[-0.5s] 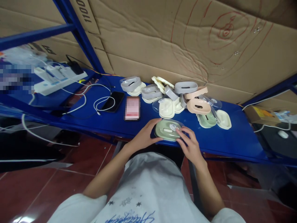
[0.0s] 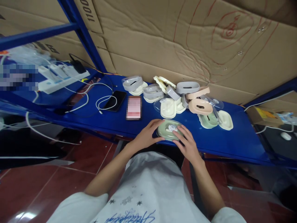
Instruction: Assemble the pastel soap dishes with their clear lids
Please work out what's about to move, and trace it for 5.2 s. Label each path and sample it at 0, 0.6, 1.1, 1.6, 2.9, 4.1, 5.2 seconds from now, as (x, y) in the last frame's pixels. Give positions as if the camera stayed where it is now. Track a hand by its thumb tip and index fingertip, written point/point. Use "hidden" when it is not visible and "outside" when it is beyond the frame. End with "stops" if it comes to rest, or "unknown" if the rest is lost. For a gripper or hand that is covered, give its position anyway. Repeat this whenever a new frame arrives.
green soap dish: (169, 131) (219, 141) (243, 131) (253, 137) stops
clear lid: (170, 129) (220, 139) (244, 130) (254, 135) stops
cream soap dish base: (168, 108) (168, 108) (166, 111) (169, 129) hidden hidden hidden
pink soap dish: (200, 107) (200, 107) (200, 107) (200, 105) (167, 125) (177, 131) (236, 134)
clear lid: (158, 105) (158, 105) (158, 105) (158, 105) (162, 104) (178, 129) (237, 132)
cream soap dish base: (180, 107) (180, 107) (180, 107) (180, 107) (180, 107) (180, 107) (169, 120)
left hand: (165, 138)/(166, 120) (163, 134)/(167, 122) (167, 129)/(166, 121) (160, 135)/(161, 129) (158, 112)/(161, 103) (164, 137)/(166, 121) (161, 127)/(161, 125)
right hand: (175, 141)/(173, 131) (217, 150)/(224, 142) (236, 136)/(250, 132) (200, 114)/(200, 107) (171, 134)/(169, 124) (183, 142)/(183, 131) (218, 130)/(228, 123)

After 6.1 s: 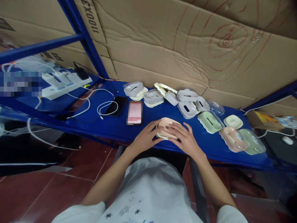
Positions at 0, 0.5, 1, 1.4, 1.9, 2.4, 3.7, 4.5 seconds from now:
pink soap dish: (168, 127) (168, 129) (169, 130) (168, 131) (166, 131) (169, 131) (217, 134) (219, 136)
clear lid: hidden (214, 121) (213, 121) (201, 121) (168, 128) (170, 129) (218, 132) (220, 133)
green soap dish: (210, 122) (210, 122) (207, 120) (199, 124) (203, 125) (203, 125) (182, 128) (176, 130)
left hand: (163, 138)/(165, 129) (162, 138)/(164, 134) (162, 138)/(163, 135) (162, 138)/(164, 131) (162, 139)/(164, 124) (163, 138)/(166, 122) (190, 141)/(189, 136) (168, 138)/(170, 128)
right hand: (169, 138)/(166, 129) (174, 140)/(169, 133) (210, 119)/(216, 114) (199, 128)/(197, 123) (173, 140)/(171, 130) (175, 139)/(175, 128) (205, 140)/(213, 132) (181, 141)/(179, 134)

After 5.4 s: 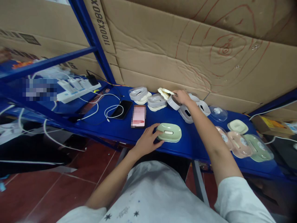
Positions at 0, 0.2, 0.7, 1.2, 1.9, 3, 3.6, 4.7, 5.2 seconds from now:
green soap dish: (169, 133) (169, 132) (168, 132) (165, 132) (165, 132) (222, 127) (244, 139) hidden (244, 120)
clear lid: hidden hidden (187, 103) (168, 127) (166, 130) (216, 126) (245, 137) hidden (245, 119)
left hand: (163, 141)/(163, 134) (163, 141)/(163, 134) (163, 140)/(164, 134) (164, 140)/(163, 125) (162, 140)/(163, 126) (161, 139)/(164, 127) (161, 138)/(163, 134) (161, 138)/(163, 134) (172, 136)/(177, 131)
right hand: (172, 96)/(170, 94) (177, 93)/(175, 91) (191, 95)/(187, 92) (170, 129)/(163, 122) (173, 142)/(168, 131) (220, 139)/(236, 128) (238, 143)/(256, 137) unknown

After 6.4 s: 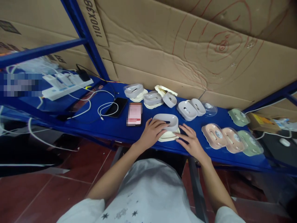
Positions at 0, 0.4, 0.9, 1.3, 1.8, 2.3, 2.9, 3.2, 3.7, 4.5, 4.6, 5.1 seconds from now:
gray soap dish: (166, 123) (170, 130) (167, 131) (167, 131) (164, 131) (163, 132) (165, 132) (182, 123) (225, 117) (225, 117) (225, 117) (224, 113)
clear lid: hidden hidden hidden (185, 112) (184, 112) (165, 130) (167, 130) (183, 121) (226, 115) (225, 115) (225, 115) (225, 111)
gray soap dish: (187, 110) (187, 110) (187, 110) (191, 102) (185, 104) stops
left hand: (166, 131)/(169, 127) (169, 142)/(171, 134) (163, 140)/(167, 137) (162, 140)/(166, 137) (158, 139)/(163, 136) (160, 139)/(160, 124) (160, 140)/(161, 127) (160, 140)/(162, 126) (161, 140)/(164, 135) stops
right hand: (178, 140)/(174, 134) (177, 140)/(173, 130) (180, 133)/(179, 122) (195, 109)/(195, 105) (184, 118)/(183, 112) (171, 139)/(164, 130) (169, 143)/(167, 131) (187, 131)/(190, 117) (222, 116)/(231, 112) (221, 121)/(233, 115) (221, 120)/(233, 114) (220, 116)/(231, 110)

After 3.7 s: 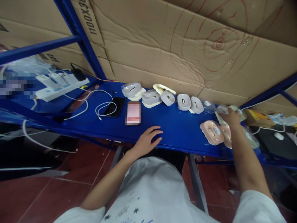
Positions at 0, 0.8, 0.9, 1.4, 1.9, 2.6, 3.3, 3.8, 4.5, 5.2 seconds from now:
gray soap dish: (184, 102) (184, 102) (184, 102) (184, 102) (184, 102) (183, 102) (158, 115) (153, 113) stops
gray soap dish: (197, 105) (197, 105) (197, 105) (197, 105) (197, 105) (196, 103) (190, 112) (180, 118) (171, 126) (168, 127)
cream soap dish base: (192, 110) (192, 110) (192, 110) (192, 110) (192, 110) (191, 109) (179, 115) (179, 125) hidden hidden
clear lid: hidden hidden hidden hidden hidden hidden (210, 115) (210, 115) (206, 115) (172, 111)
left hand: (160, 138)/(163, 133) (160, 139)/(163, 135) (161, 138)/(163, 135) (161, 139)/(163, 135) (161, 139)/(163, 135) (180, 118)/(185, 110) (154, 123)/(153, 120) (170, 132)/(174, 123) (164, 135)/(167, 134) (162, 134)/(162, 132)
right hand: (219, 113)/(228, 109) (219, 118)/(230, 112) (218, 117)/(230, 111) (218, 113)/(228, 107) (205, 109)/(208, 103) (191, 111)/(190, 105) (185, 121)/(182, 120) (185, 126)/(179, 118) (199, 113)/(201, 111) (177, 118)/(175, 109)

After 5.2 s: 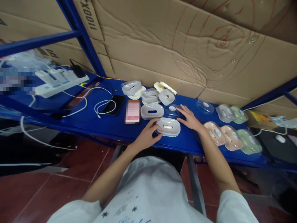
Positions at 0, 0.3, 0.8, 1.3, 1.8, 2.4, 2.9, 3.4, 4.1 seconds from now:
gray soap dish: (152, 111) (152, 111) (152, 111) (152, 111) (152, 111) (155, 117) (157, 120) stops
gray soap dish: (168, 127) (168, 127) (168, 128) (169, 128) (168, 128) (204, 106) stops
clear lid: (173, 111) (175, 115) (168, 125) (170, 126) (169, 126) (204, 104) stops
clear lid: (205, 107) (205, 107) (205, 107) (202, 106) (177, 114) (177, 114) (176, 113) stops
left hand: (162, 134)/(162, 132) (162, 134)/(162, 121) (163, 134)/(163, 122) (163, 135)/(164, 122) (163, 134)/(164, 121) (159, 128)/(162, 121) (158, 129)/(162, 124) stops
right hand: (177, 118)/(176, 109) (180, 122)/(178, 114) (173, 136)/(172, 125) (197, 108)/(200, 104) (174, 132)/(171, 113) (200, 110)/(208, 102) (181, 117)/(178, 110) (174, 102)/(169, 97) (164, 91)/(166, 91)

